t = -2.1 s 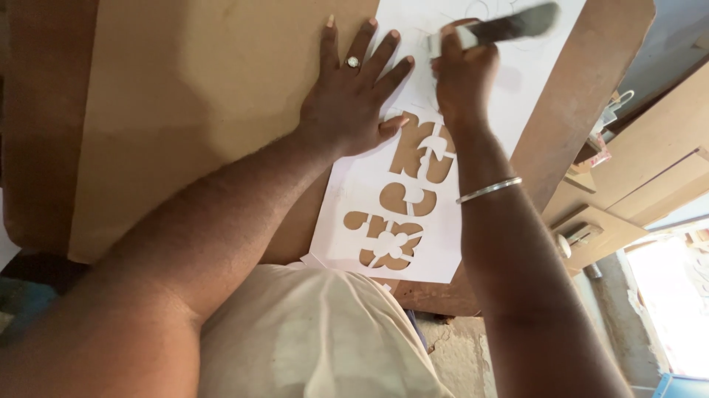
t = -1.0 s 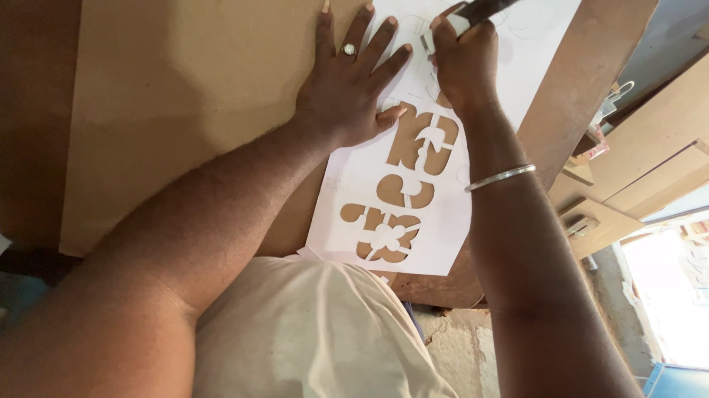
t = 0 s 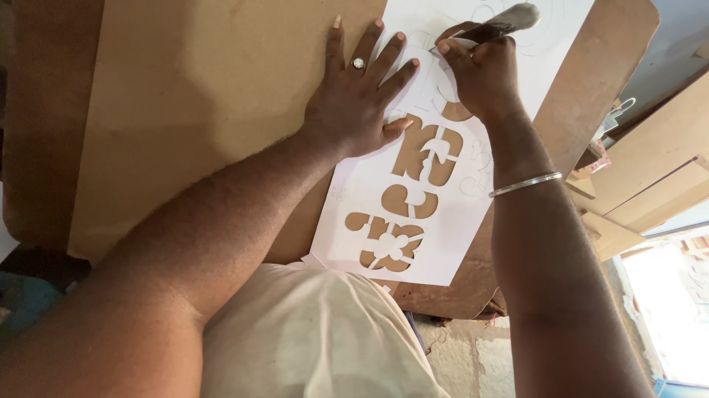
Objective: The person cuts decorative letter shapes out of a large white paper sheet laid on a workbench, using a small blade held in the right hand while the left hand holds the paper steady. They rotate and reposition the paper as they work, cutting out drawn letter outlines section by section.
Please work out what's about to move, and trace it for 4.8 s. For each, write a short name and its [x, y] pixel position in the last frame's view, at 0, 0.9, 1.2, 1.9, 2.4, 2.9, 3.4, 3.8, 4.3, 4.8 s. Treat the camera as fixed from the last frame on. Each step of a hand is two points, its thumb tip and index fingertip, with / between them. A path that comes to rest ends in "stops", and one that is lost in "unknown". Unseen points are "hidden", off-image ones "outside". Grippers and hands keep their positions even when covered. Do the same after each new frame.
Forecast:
flat metal blade with white wrapped grip: [489, 30] [476, 22] [479, 25] [491, 36] [491, 42] [488, 53] [483, 63] [476, 75] [472, 83] [501, 109]
left hand: [408, 124]/[414, 60] [408, 124]/[414, 58] [408, 125]/[413, 58] [408, 122]/[412, 58] [406, 122]/[411, 57] [407, 122]/[411, 58] [407, 123]/[411, 58] [406, 122]/[410, 57] [407, 121]/[410, 57] [405, 124]/[415, 75]
right hand: [439, 41]/[443, 43] [440, 39]/[454, 47] [443, 39]/[454, 55] [447, 42]/[449, 64] [447, 48]/[445, 71] [443, 58]/[445, 86] [437, 69]/[437, 97] [433, 81]/[434, 107] [429, 91]/[432, 113] [453, 97]/[442, 118]

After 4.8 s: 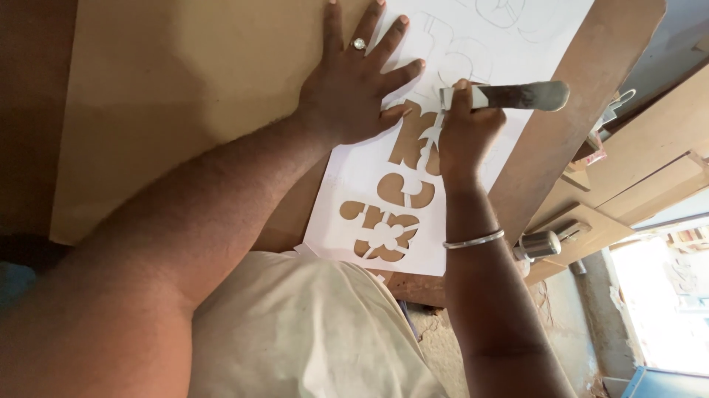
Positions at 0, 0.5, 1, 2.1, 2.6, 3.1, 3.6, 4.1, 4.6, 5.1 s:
flat metal blade with white wrapped grip: [504, 96] [497, 90] [496, 73] [530, 29] outside [449, 4] [456, 7] [465, 18] [472, 20] [492, 12]
right hand: [456, 83]/[443, 104] [455, 77]/[444, 95] [452, 72]/[447, 94] [478, 28]/[476, 34] [454, 5]/[458, 6] [455, 2]/[452, 4] [456, 4]/[452, 8] [461, 10]/[464, 14] [467, 13]/[478, 9] [472, 15]/[484, 19]

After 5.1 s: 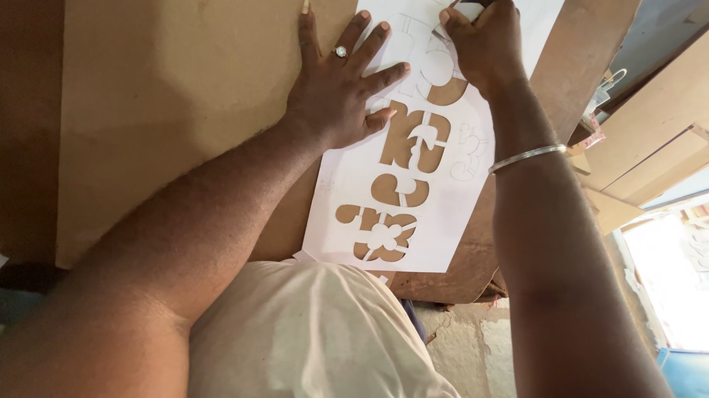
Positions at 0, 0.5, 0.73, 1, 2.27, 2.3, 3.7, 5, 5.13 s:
large white paper stencil sheet: [422, 113] [422, 113] [422, 113] [422, 113] [422, 113] [422, 113] [422, 113] [425, 99] [412, 78]
flat metal blade with white wrapped grip: [464, 7] [481, 7] [483, 7] [484, 11] [491, 47] [491, 46] [481, 51] [531, 159] [507, 159]
left hand: [392, 113]/[402, 64] [391, 112]/[402, 63] [390, 114]/[401, 63] [391, 112]/[401, 62] [390, 112]/[401, 64] [390, 112]/[400, 65] [391, 113]/[402, 63] [397, 81]/[413, 39] [395, 47]/[412, 3]
right hand: [444, 11]/[457, 14] [445, 14]/[453, 24] [445, 14]/[451, 36] [444, 15]/[449, 40] [444, 41]/[440, 54] [444, 41]/[440, 53] [433, 55]/[434, 67] [503, 142]/[491, 147] [480, 140]/[465, 145]

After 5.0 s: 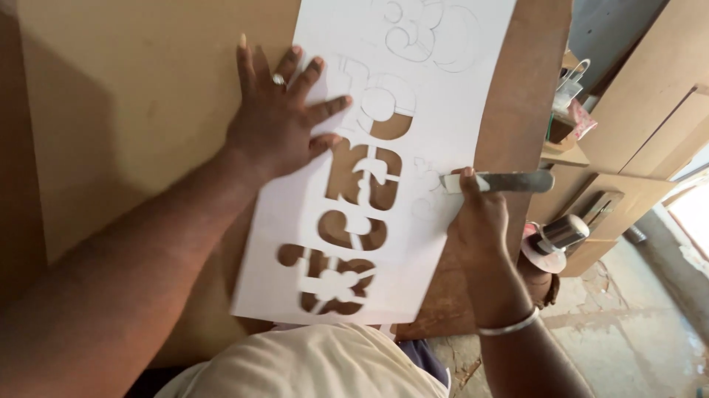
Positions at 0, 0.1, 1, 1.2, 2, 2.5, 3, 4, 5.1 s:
large white paper stencil sheet: [371, 149] [354, 134] [340, 126] [342, 125] [349, 137] stops
flat metal blade with white wrapped grip: [497, 181] [473, 186] [468, 176] [505, 164] [424, 61] [409, 40] [403, 44] [408, 36] [401, 46]
left hand: [339, 140]/[345, 98] [329, 110]/[336, 67] [326, 118]/[338, 82] [325, 121]/[337, 87] [338, 126]/[346, 83] [339, 116]/[348, 78] [339, 119]/[350, 79] [335, 116]/[347, 74] [339, 118]/[344, 83]
right hand: [464, 171]/[455, 176] [441, 173]/[428, 180] [445, 169]/[434, 174] [481, 152]/[468, 160] [380, 75]/[381, 74] [366, 65]/[374, 63] [367, 71]/[371, 62] [372, 72]/[376, 65] [360, 85]/[365, 74]

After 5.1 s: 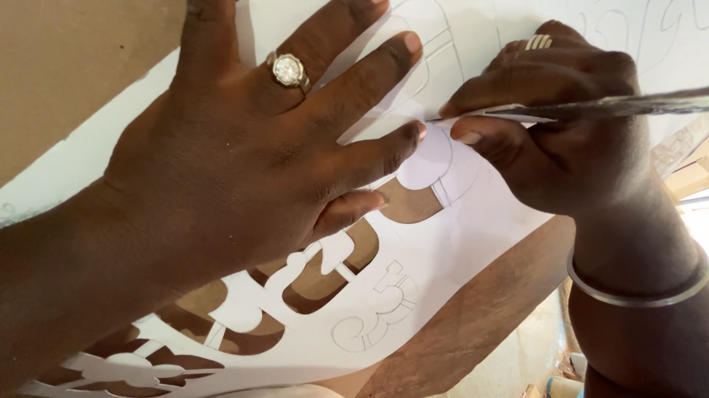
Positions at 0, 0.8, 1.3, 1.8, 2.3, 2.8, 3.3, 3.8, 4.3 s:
flat metal blade with white wrapped grip: [587, 108] [600, 85] [641, 157] [606, 191] [608, 186] [594, 185] [584, 206] [590, 197] [580, 197]
left hand: [377, 209]/[410, 129] [365, 204]/[407, 126] [382, 207]/[409, 125] [378, 213]/[403, 121] [366, 212]/[394, 122] [366, 211]/[397, 123] [377, 216]/[394, 115] [407, 188]/[417, 82] [409, 181]/[412, 72]
right hand: [442, 141]/[459, 118] [449, 133]/[462, 122] [546, 121]/[532, 122] [515, 124]/[494, 131] [508, 121]/[488, 131] [483, 131]/[467, 137] [503, 139]/[482, 141] [509, 130]/[488, 132] [498, 133]/[474, 134]

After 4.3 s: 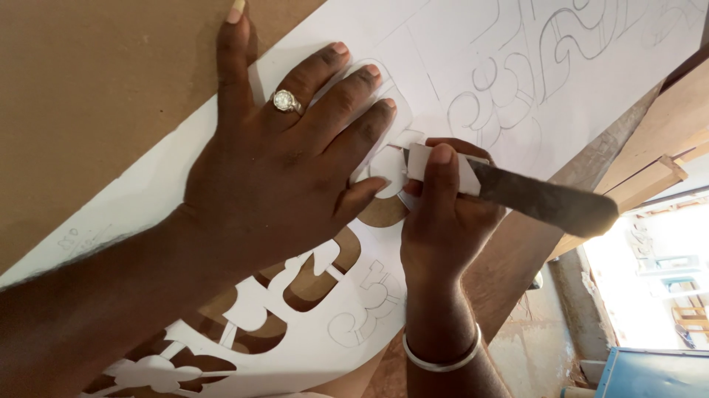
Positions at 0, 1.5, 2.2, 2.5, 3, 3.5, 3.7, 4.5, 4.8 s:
large white paper stencil sheet: [360, 219] [360, 219] [282, 257] [283, 271] [278, 332] stops
flat metal blade with white wrapped grip: [510, 189] [547, 256] [453, 301] [431, 302] [470, 217] [478, 212] [480, 198] [483, 209] [482, 215]
left hand: [381, 188]/[374, 110] [184, 265]/[151, 192] [95, 138]/[38, 59] [297, 293]/[319, 222] [333, 301]/[350, 227] [347, 298]/[356, 216] [348, 299]/[358, 219] [352, 299]/[364, 212] [352, 298]/[362, 211]
right hand: [444, 147]/[429, 149] [512, 227]/[503, 214] [408, 280]/[406, 265] [385, 276]/[382, 265] [407, 204]/[401, 199] [416, 200]/[409, 197] [417, 194]/[411, 197] [415, 203]/[408, 213] [413, 207]/[406, 218]

